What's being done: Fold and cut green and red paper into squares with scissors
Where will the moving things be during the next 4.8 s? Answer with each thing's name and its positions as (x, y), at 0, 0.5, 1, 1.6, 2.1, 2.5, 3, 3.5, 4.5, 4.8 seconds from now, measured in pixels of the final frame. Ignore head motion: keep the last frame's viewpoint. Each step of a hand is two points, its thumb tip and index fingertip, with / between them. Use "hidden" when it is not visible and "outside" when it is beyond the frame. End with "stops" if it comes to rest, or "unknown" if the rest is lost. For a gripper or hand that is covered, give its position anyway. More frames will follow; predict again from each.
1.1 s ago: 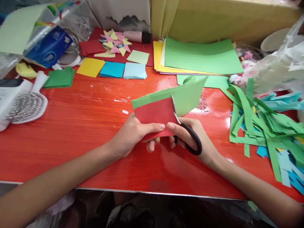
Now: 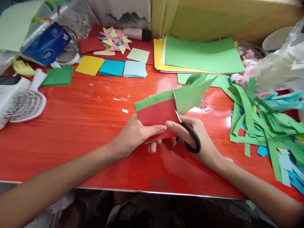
black-handled scissors: (182, 125) (183, 124) (183, 123) (183, 124) (183, 120) (189, 119) (193, 116) (194, 117) (182, 129) (184, 129)
red paper square: (158, 119) (160, 122) (161, 123) (161, 124) (164, 129) (157, 136) (162, 122) (162, 119) (136, 86) (145, 96)
stack of long green paper sheets: (185, 97) (190, 98) (191, 100) (193, 99) (191, 100) (179, 96) stops
green paper squares, first bunch: hidden hidden hidden hidden hidden (161, 116) (179, 107) (181, 106) (158, 75) (169, 86)
left hand: (171, 127)/(166, 135) (173, 129)/(169, 135) (173, 131)/(167, 137) (170, 131)/(165, 138) (172, 135)/(165, 144) (159, 147)/(153, 150) (161, 125)/(156, 126) (176, 127)/(172, 132) (150, 96)/(150, 105) (157, 105)/(156, 112)
right hand: (163, 123)/(173, 135) (164, 123)/(175, 135) (164, 122)/(177, 136) (165, 124)/(179, 137) (167, 119)/(177, 133) (169, 123)/(169, 123) (171, 123)/(178, 120) (175, 119)/(180, 121) (167, 132)/(163, 131) (166, 135)/(163, 131)

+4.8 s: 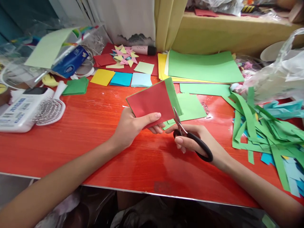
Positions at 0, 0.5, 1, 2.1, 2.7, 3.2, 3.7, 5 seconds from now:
red paper square: (151, 104) (151, 105) (150, 104) (154, 109) (155, 111) (155, 112) (155, 112) (159, 117)
green paper squares, first bunch: (171, 97) (172, 97) (172, 96) (173, 100) (174, 101) (175, 101) (174, 101) (177, 106)
left hand: (162, 112)/(161, 118) (162, 114)/(162, 119) (162, 115)/(161, 119) (164, 118)/(162, 127) (167, 120)/(162, 131) (167, 121)/(163, 132) (167, 121)/(162, 132) (168, 126)/(165, 132)
right hand: (170, 139)/(167, 135) (169, 139)/(168, 137) (169, 139)/(173, 142) (168, 138)/(173, 142) (172, 136)/(177, 143) stops

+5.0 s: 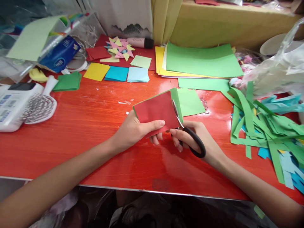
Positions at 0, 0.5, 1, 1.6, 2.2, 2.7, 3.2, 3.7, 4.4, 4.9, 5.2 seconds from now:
red paper square: (156, 113) (156, 113) (157, 114) (158, 116) (159, 118) (160, 118) stops
green paper squares, first bunch: (175, 101) (175, 101) (175, 103) (177, 105) (178, 107) hidden hidden hidden hidden hidden hidden
left hand: (166, 122)/(163, 129) (167, 122)/(163, 130) (168, 124)/(164, 130) (169, 126)/(165, 132) (173, 126)/(169, 135) (174, 128)/(171, 132) (174, 129)/(173, 134) (174, 130)/(172, 134) (173, 132)/(171, 138) (172, 130)/(169, 135) (172, 130)/(168, 134)
right hand: (166, 133)/(176, 141) (164, 129)/(180, 142) (163, 130)/(178, 141) (164, 128)/(177, 141) (165, 128)/(180, 141) (166, 126)/(181, 140) (166, 126)/(179, 141) (166, 125)/(178, 139) (165, 126)/(179, 139) (167, 127)/(181, 141) (167, 126)/(183, 140)

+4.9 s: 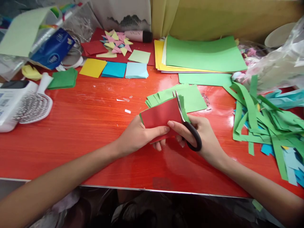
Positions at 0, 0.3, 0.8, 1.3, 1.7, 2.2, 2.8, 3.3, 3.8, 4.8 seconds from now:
black-handled scissors: (185, 123) (184, 121) (189, 120) (192, 128) (175, 126) (173, 140) stops
red paper square: (161, 118) (161, 117) (144, 97) (133, 90) (129, 90) (163, 120) (186, 104) (191, 100) (185, 106) (176, 114)
green paper squares, first bunch: hidden hidden hidden hidden hidden hidden (158, 108) (126, 81) (86, 90) (88, 92)
green paper squares, second bunch: hidden hidden hidden hidden hidden hidden hidden hidden (181, 121) (156, 109)
left hand: (172, 128)/(170, 133) (172, 127)/(169, 132) (156, 104)/(153, 114) (144, 95)/(144, 102) (142, 94)/(143, 102) (170, 128)/(163, 137) (160, 109)/(155, 115) (115, 82)/(108, 88) (81, 77)/(75, 75) (165, 105)/(145, 109)
right hand: (167, 125)/(182, 139) (167, 123)/(184, 138) (186, 105)/(172, 119) (185, 120)/(165, 123) (175, 136)/(175, 105) (177, 129)/(174, 122) (191, 109)/(187, 113) (195, 104)/(187, 106) (191, 110)/(187, 115) (184, 117)/(181, 119)

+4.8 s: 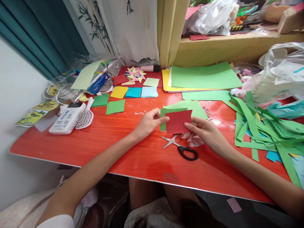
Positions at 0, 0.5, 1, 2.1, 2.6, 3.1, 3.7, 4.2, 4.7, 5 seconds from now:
red paper square: (179, 122) (185, 115) (205, 102) (199, 106) stops
green paper squares, second bunch: (164, 118) (111, 104) (118, 106) stops
bunch of short green paper strips: (164, 116) (164, 116) (173, 120) (175, 119) (171, 116) (166, 119) (166, 119) (171, 119) (167, 121) (166, 120)
left hand: (170, 115)/(156, 119) (117, 102)/(107, 107) (172, 114)/(173, 105) (171, 120)/(172, 119) (163, 113)/(160, 113) (153, 125)/(148, 118) (149, 124)/(147, 126) (168, 127)/(169, 115) (166, 128)/(162, 120) (168, 134)/(161, 124)
right hand: (184, 123)/(184, 126) (191, 118)/(191, 122) (209, 105)/(209, 105) (180, 138)/(179, 113) (181, 129)/(179, 115) (186, 123)/(184, 121) (190, 122)/(191, 122) (198, 116)/(194, 117) (191, 117)/(186, 119) (174, 119)/(172, 122)

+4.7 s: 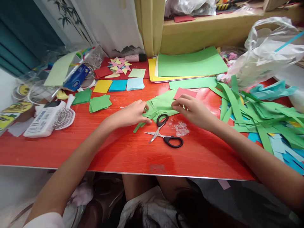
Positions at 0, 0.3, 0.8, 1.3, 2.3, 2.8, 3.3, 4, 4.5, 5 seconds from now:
red paper square: (186, 94) (186, 94) (186, 94) (186, 94) (186, 94) (186, 94) (177, 99) (178, 99) (157, 101) (159, 90)
stack of long green paper sheets: (164, 101) (164, 101) (164, 101) (164, 101) (164, 101) (170, 106) (168, 105) (164, 103) (165, 98) (167, 88)
bunch of short green paper strips: (153, 113) (151, 112) (152, 112) (153, 113) (216, 109) (256, 106) stops
left hand: (152, 120)/(148, 113) (154, 126)/(147, 116) (152, 118)/(150, 116) (151, 118)/(148, 119) (170, 88)/(169, 85) (169, 108)/(159, 96) unknown
right hand: (175, 106)/(172, 109) (160, 111)/(159, 114) (156, 115)/(155, 113) (156, 116)/(154, 113) unknown

